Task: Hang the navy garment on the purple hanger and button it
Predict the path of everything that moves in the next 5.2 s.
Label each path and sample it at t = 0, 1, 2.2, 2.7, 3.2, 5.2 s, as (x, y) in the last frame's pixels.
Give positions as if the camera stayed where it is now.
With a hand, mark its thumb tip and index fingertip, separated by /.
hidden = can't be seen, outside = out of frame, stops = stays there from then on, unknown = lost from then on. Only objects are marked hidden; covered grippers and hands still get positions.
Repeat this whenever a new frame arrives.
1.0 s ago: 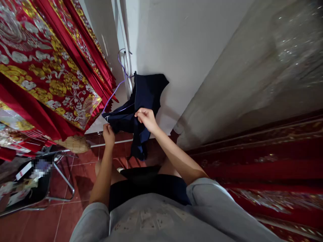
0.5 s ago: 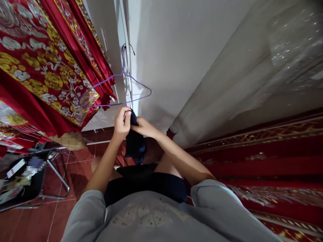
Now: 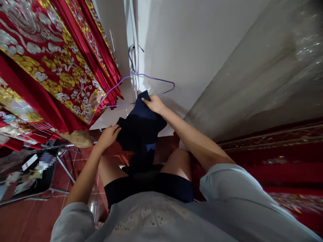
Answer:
navy garment: (141, 128) (136, 125) (151, 117) (149, 115) hidden (144, 116)
purple wire hanger: (135, 82) (142, 81) (139, 80) (135, 79) hidden (144, 76)
left hand: (121, 129)/(121, 133) (109, 108)/(106, 113) (117, 89)/(117, 87) (111, 93)/(111, 98) unknown
right hand: (142, 98)/(146, 103) (150, 103)/(158, 107) unknown

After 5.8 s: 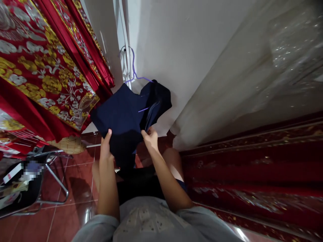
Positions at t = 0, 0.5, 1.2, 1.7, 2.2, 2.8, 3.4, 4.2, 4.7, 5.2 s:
navy garment: (129, 120) (137, 119) (137, 117) (136, 116) (137, 114) (135, 113) (135, 113) (140, 120) (139, 122) (136, 113)
left hand: (111, 128)/(111, 127) (113, 130)/(114, 130) (137, 140)/(137, 136) (138, 139)/(139, 139) (144, 139)/(145, 139) (145, 143)/(148, 142) (143, 141)/(146, 140) (142, 103)/(141, 107) (143, 104)/(140, 109) unknown
right hand: (142, 130)/(148, 133) (147, 133)/(149, 141) (136, 137)/(140, 145) (139, 110)/(140, 114) (140, 106)/(138, 101) (140, 111)/(137, 111) (140, 108)/(140, 104) (144, 101)/(145, 108) (143, 105)/(145, 113) (139, 124)/(143, 128)

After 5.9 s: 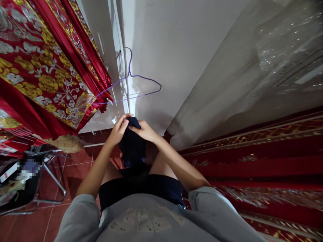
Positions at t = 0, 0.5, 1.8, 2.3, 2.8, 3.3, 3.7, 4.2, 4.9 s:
navy garment: (133, 143) (131, 132) (141, 118) (143, 109) (120, 148) (129, 112) (135, 118) (128, 114) (129, 114)
purple wire hanger: (129, 82) (129, 82) (125, 84) (135, 60) (114, 124) (115, 60) (123, 81) (121, 78) (121, 78)
left hand: (130, 122)/(133, 124) (108, 134)/(102, 141) (101, 99)/(105, 88) (109, 90)/(108, 79) (114, 130)/(116, 136) (105, 105)/(107, 97) (130, 132)/(128, 132) (133, 138)/(126, 131) (139, 137)/(138, 138)
right hand: (130, 127)/(130, 130) (138, 105)/(140, 108) unknown

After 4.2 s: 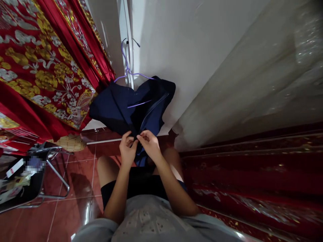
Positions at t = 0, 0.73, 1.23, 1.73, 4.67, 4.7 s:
navy garment: (134, 113) (135, 114) (139, 120) (137, 119) (142, 121) (143, 121)
left hand: (138, 140)/(131, 132) (144, 138)/(143, 139) (130, 91)/(128, 93) (109, 129)/(116, 134) (104, 90)/(105, 96) (104, 91)/(105, 95)
right hand: (137, 136)/(139, 138) (137, 85)/(138, 95) (133, 95)/(136, 106) (136, 128)/(135, 135) (176, 93)/(162, 99) (179, 90)/(164, 97)

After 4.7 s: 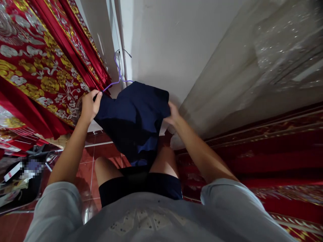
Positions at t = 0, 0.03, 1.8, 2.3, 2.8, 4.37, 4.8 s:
navy garment: (136, 120) (137, 120) (139, 109) (131, 120) (124, 118) (132, 108) (138, 115)
left hand: (101, 93)/(102, 98) (101, 93)/(102, 97) (99, 119)/(106, 117) (116, 130)/(113, 128) (114, 141)/(105, 138) (104, 100)/(110, 104) (114, 123)/(119, 128)

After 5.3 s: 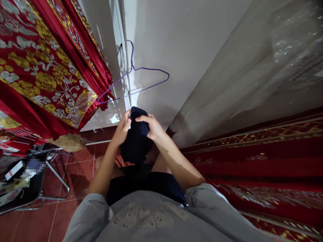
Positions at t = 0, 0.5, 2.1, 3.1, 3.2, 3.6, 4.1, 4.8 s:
navy garment: (135, 136) (134, 133) (147, 117) (140, 118) (141, 118) (146, 110) (138, 146) (136, 113)
purple wire hanger: (133, 77) (133, 77) (139, 76) (127, 79) (129, 80) (137, 67) (110, 102) (115, 64)
left hand: (133, 120)/(137, 119) (117, 136)/(116, 136) (109, 95)/(115, 97) (113, 87)/(113, 84) (110, 88)/(111, 87) (114, 79)/(110, 71) (120, 101)/(127, 107) (101, 88)/(101, 83)
right hand: (136, 120)/(138, 122) (135, 98)/(137, 99) (192, 85)/(184, 84) unknown

